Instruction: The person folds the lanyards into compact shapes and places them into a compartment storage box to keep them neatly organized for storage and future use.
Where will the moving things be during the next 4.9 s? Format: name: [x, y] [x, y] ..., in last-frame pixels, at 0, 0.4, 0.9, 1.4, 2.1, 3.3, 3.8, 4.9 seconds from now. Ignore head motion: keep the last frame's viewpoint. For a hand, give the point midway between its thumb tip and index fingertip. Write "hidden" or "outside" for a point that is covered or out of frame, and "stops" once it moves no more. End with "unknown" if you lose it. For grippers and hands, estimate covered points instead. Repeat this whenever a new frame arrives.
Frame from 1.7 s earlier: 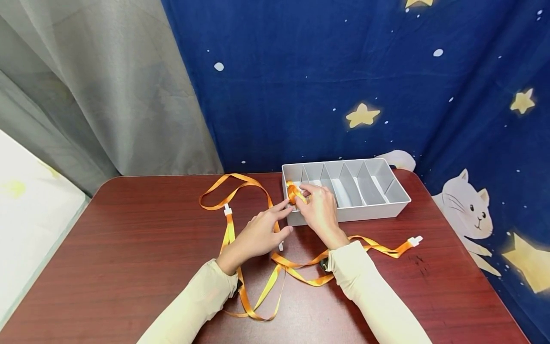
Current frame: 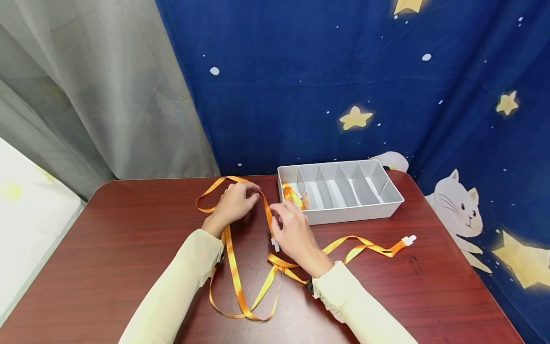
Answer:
orange lanyard with white clip: [241, 182] [245, 183] [254, 189] [257, 190] [261, 191] [261, 187] [261, 186] [271, 179]
left hand: [254, 193] [252, 192] [252, 190] [255, 191] [256, 193] [254, 185] [253, 179] [262, 162]
right hand: [266, 214] [261, 223] [263, 229] [261, 231] [262, 238] [265, 224] [264, 215] [259, 203]

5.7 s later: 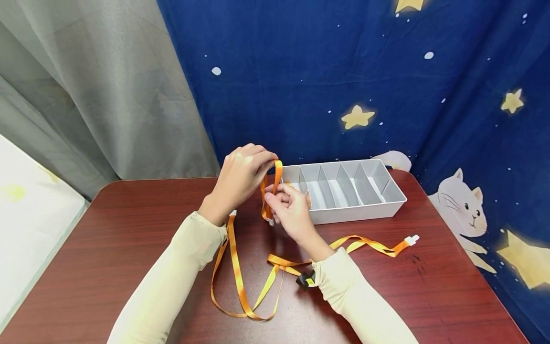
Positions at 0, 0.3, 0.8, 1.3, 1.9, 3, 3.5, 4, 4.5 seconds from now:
left hand: [270, 160] [269, 157] [265, 147] [262, 142] [275, 146] [291, 160] [294, 166] [291, 164] [277, 152]
right hand: [261, 194] [264, 193] [263, 195] [266, 193] [272, 191] [271, 184] [268, 189] [269, 193] [267, 204]

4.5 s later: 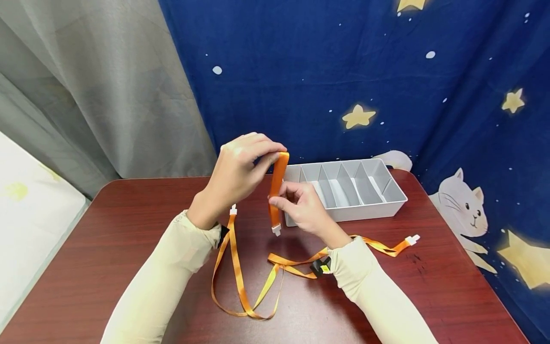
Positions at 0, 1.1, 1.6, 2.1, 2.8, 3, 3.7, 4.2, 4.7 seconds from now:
orange lanyard with white clip: [278, 187] [270, 200] [273, 199] [281, 198] [292, 193] [293, 193] [295, 190] stops
left hand: [278, 152] [259, 155] [259, 156] [263, 161] [273, 181] [274, 184] [279, 191] [279, 195] [287, 204]
right hand: [268, 204] [266, 217] [268, 211] [275, 202] [292, 184] [294, 181] [297, 176] stops

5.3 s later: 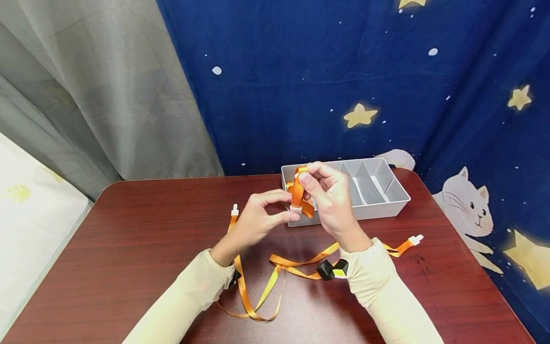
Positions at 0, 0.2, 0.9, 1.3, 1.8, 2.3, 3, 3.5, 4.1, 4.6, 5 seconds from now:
orange lanyard with white clip: [299, 193] [299, 193] [299, 191] [299, 190] [298, 188] [298, 187] [296, 183] [296, 187] [290, 190] [287, 192] [286, 193]
left hand: [295, 211] [295, 211] [292, 212] [289, 211] [288, 209] [286, 208] [282, 203] stops
right hand: [295, 176] [296, 175] [299, 172] [300, 175] [299, 177] [299, 179] [298, 181] [295, 186] [286, 200] stops

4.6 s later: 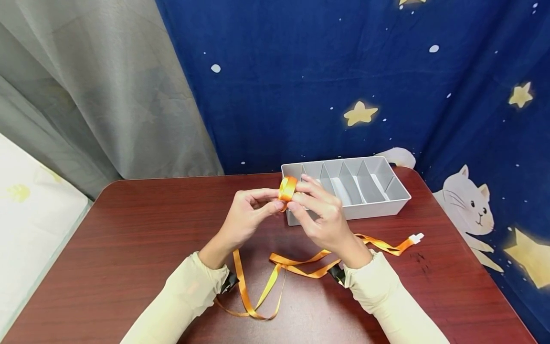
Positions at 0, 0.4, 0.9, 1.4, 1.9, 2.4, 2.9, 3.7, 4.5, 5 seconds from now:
orange lanyard with white clip: [287, 190] [286, 192] [284, 193] [282, 195] [279, 197] [286, 197] [291, 201] [304, 192] [319, 183] [321, 182]
left hand: [280, 200] [280, 202] [278, 202] [274, 199] [273, 201] [279, 202] [283, 206] [290, 190] [293, 215] [293, 215]
right hand: [283, 202] [283, 201] [280, 208] [275, 214] [275, 216] [281, 192] [284, 200] [299, 188] [316, 179] [317, 178]

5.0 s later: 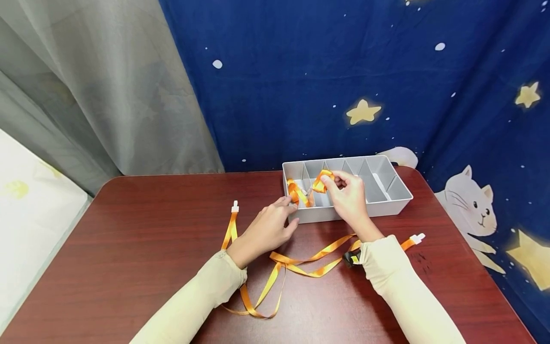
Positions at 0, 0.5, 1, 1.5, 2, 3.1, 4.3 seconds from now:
orange lanyard with white clip: [322, 182] [321, 184] [321, 187] [321, 191] stops
left hand: [294, 214] [293, 215] [294, 215] [293, 215] [293, 215] [280, 222] [245, 273]
right hand: [319, 177] [317, 180] [315, 184] [315, 187] [314, 187] [307, 188] [259, 292]

